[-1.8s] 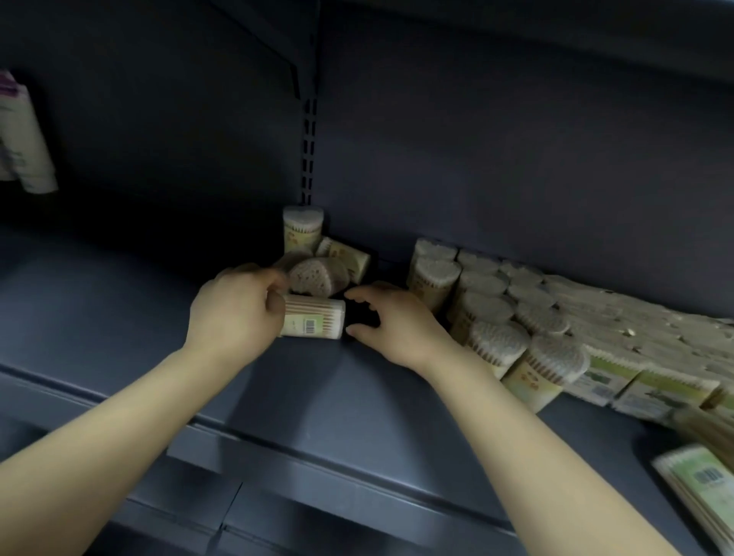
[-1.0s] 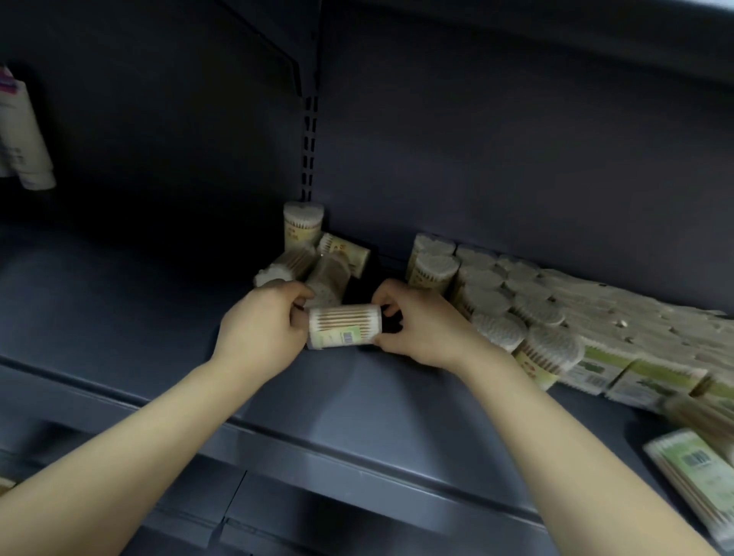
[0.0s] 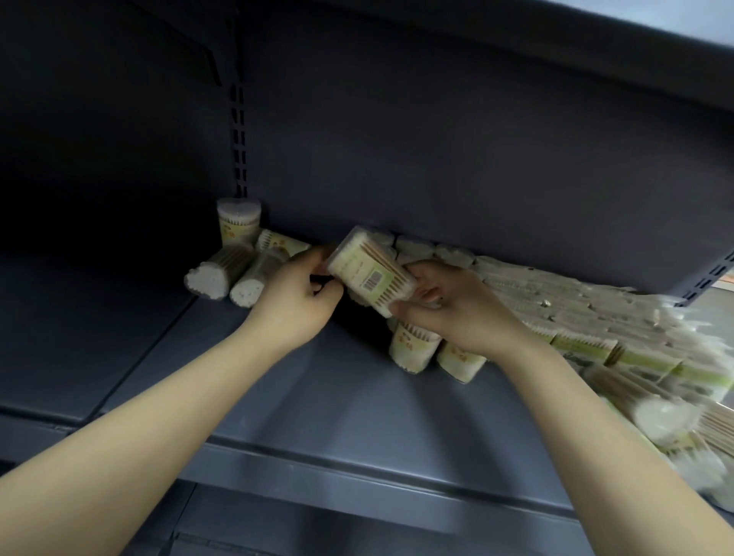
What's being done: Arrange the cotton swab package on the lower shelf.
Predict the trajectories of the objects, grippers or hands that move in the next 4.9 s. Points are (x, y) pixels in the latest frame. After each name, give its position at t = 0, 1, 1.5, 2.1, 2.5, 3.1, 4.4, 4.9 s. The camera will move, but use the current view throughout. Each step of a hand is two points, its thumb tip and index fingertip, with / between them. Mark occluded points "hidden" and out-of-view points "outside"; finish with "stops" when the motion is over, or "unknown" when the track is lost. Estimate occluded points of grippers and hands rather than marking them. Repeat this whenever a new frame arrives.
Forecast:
clear cotton swab tub with yellow-green label: (370, 272) (383, 281) (373, 294) (369, 293) (351, 294) (354, 302) (366, 289) (366, 289)
left hand: (339, 273)/(356, 245) (370, 232)/(376, 232) (366, 228)/(359, 252) (365, 241)/(357, 250) (360, 260)/(344, 239) (363, 288)/(350, 246) (299, 259)/(306, 242) (199, 279)/(215, 262)
right hand: (385, 306)/(385, 274) (392, 322)/(388, 287) (391, 330)/(389, 304) (393, 326)/(390, 299) (402, 319)/(394, 297) (411, 306)/(409, 298) (413, 269)/(400, 257) (305, 272)/(294, 248)

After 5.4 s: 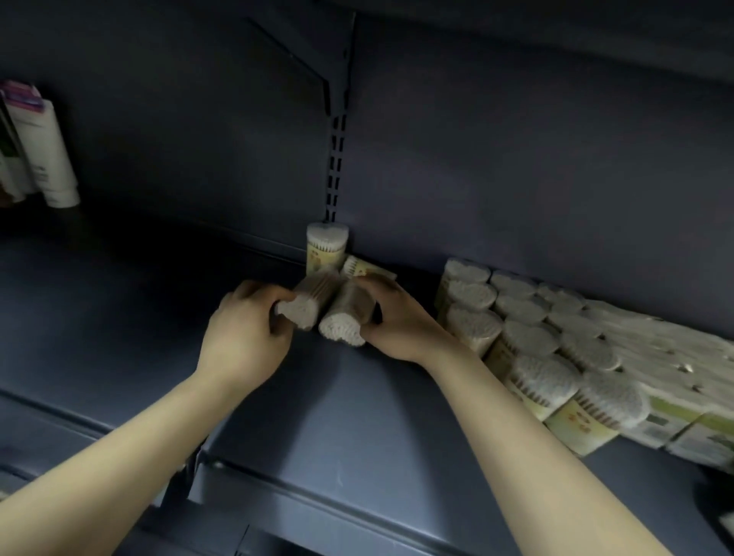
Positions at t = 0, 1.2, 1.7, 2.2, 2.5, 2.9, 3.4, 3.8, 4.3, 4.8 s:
clear cotton swab tub with yellow-green label: (349, 312) (434, 420) (446, 418) (483, 409) (517, 415) (501, 388) (495, 380) (481, 375) (455, 377) (461, 391)
left hand: (279, 316)/(291, 293) (326, 363)/(343, 348) (362, 377)/(380, 367) (412, 351)/(423, 339) (493, 432)/(475, 357) (488, 423)/(479, 367) (502, 418)/(488, 379) (495, 417)/(472, 369) (476, 413)/(441, 369) (472, 431)/(440, 367)
right hand: (358, 325)/(350, 273) (453, 386)/(425, 398) (438, 456)/(454, 382) (503, 439)/(483, 357) (549, 448)/(510, 367) (539, 384)/(510, 325) (533, 344)/(511, 322) (518, 340)/(498, 322) (522, 345)/(497, 325) (574, 350)/(539, 324)

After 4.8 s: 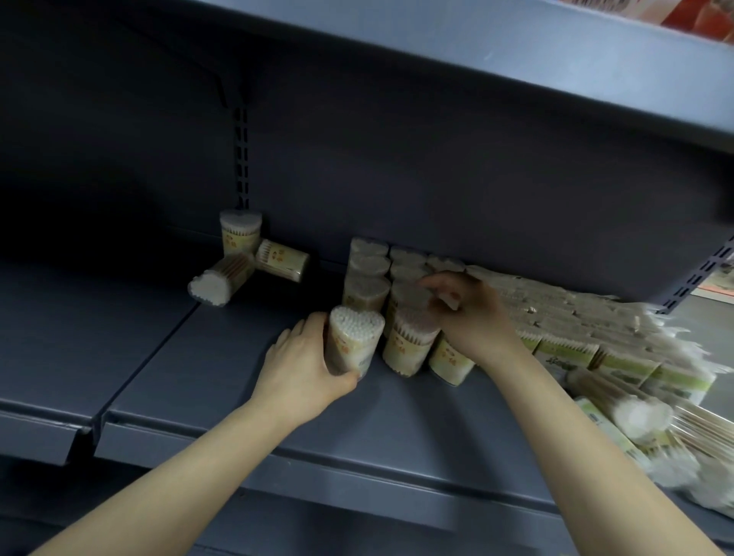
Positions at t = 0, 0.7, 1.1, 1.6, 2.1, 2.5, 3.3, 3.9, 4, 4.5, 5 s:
clear cotton swab tub with yellow-green label: (353, 340) (367, 329) (374, 323) (361, 329) stops
clear cotton swab tub with yellow-green label: (282, 260) (282, 260) (282, 260) (282, 260) (282, 260) (282, 260) (280, 265) (311, 239) (322, 238) (365, 268) (372, 281)
left hand: (363, 372)/(339, 324) (368, 339)/(375, 287) (361, 357)/(368, 303) (346, 315)/(333, 271) (254, 287)/(257, 276) (238, 288)/(243, 258) (230, 304)/(241, 275) (257, 272)/(255, 255) (260, 273)/(264, 252) (330, 261)/(333, 255) (355, 245)/(357, 255)
right hand: (438, 297)/(413, 279) (429, 301)/(408, 276) (413, 300)/(406, 277) (409, 276)/(398, 265) (334, 247)/(334, 229) (295, 260)/(305, 245) (293, 282)/(301, 260) (330, 262)/(328, 220) (341, 263)/(339, 218) (375, 293)/(377, 242) (392, 318)/(391, 281)

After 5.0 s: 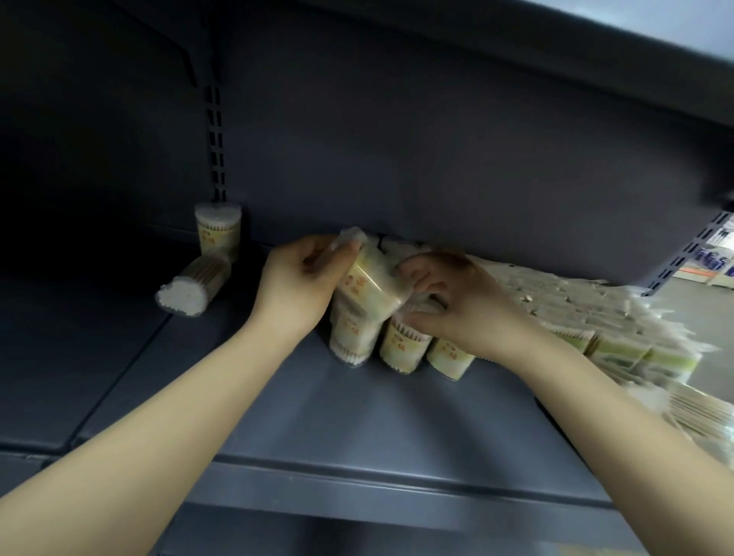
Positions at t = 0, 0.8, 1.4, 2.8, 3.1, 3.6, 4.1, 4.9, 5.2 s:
clear cotton swab tub with yellow-green label: (370, 276) (384, 298) (316, 327) (315, 266) (320, 254) (319, 253) (329, 246) (316, 251) (316, 251)
left hand: (350, 238)/(352, 249) (388, 260)/(389, 250) (324, 278)/(339, 260) (309, 271)/(309, 271) (318, 238)/(327, 217) (307, 266)/(307, 258) (313, 263)/(317, 243) (283, 274)/(297, 254) (206, 309)/(208, 276)
right hand: (393, 315)/(389, 275) (407, 332)/(411, 314) (418, 289)/(404, 285) (354, 239)/(346, 222) (351, 240)/(347, 218) (350, 241)/(345, 213) (350, 241)/(346, 222) (346, 235)/(332, 220) (333, 247)/(315, 230)

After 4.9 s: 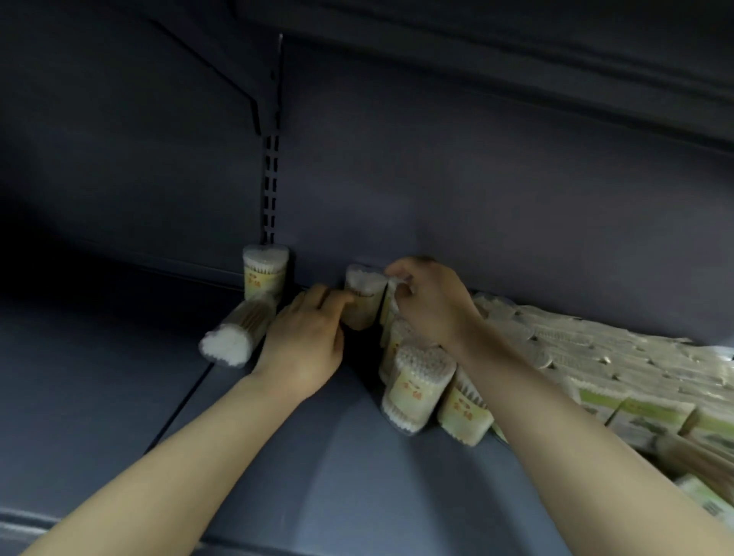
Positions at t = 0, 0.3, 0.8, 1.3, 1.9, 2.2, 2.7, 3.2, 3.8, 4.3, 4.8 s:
clear cotton swab tub with yellow-green label: (239, 332) (247, 331) (261, 328) (311, 360) (414, 470) (461, 488) (499, 511) (501, 507) (392, 471) (362, 413) (343, 374)
left hand: (332, 324)/(346, 302) (249, 360)/(254, 324) (262, 351)/(244, 309) (317, 368)/(298, 319) (446, 411)/(427, 394) (491, 415)/(466, 416) (513, 442)/(520, 452) (513, 437)/(513, 460) (433, 449)/(425, 390) (383, 406)/(379, 346) (342, 370)/(346, 354)
right hand: (401, 283)/(384, 267) (388, 297)/(368, 278) (374, 313)/(351, 296) (414, 321)/(385, 303) (489, 443)/(457, 396) outside/(480, 510) outside outside (492, 420)/(467, 405) (443, 357)/(421, 343) (432, 317)/(408, 299)

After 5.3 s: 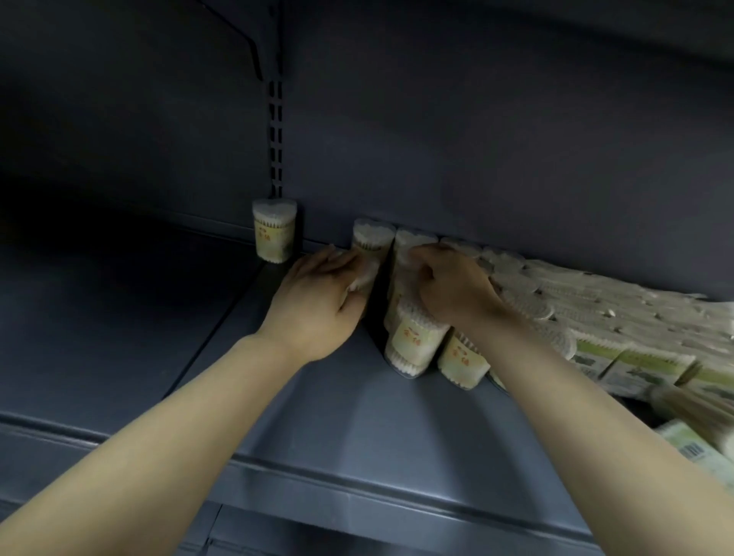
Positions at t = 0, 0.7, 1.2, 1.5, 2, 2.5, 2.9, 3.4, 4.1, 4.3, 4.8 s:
clear cotton swab tub with yellow-green label: (361, 279) (379, 267) (366, 272) stops
clear cotton swab tub with yellow-green label: (274, 230) (274, 230) (274, 230) (274, 230) (284, 221) (297, 234) (306, 279) (342, 348) (379, 387) (387, 390) (381, 395)
left hand: (359, 292)/(369, 247) (380, 285)/(384, 234) (345, 273)/(348, 214) (294, 253)/(299, 212) (285, 227)/(289, 205) (298, 241)/(286, 203) (311, 250)/(299, 223) (367, 308)/(358, 303) (393, 345)/(393, 337) (403, 341)/(403, 343) (398, 347)/(401, 347)
right hand: (420, 263)/(407, 242) (410, 261)/(401, 252) (419, 254)/(403, 241) (388, 240)/(369, 227) (370, 230)/(353, 223) (356, 237)/(338, 227) (393, 263)/(369, 244) (422, 354)/(404, 319) (401, 443)/(403, 421) (412, 447)/(417, 436) (422, 451)/(420, 430)

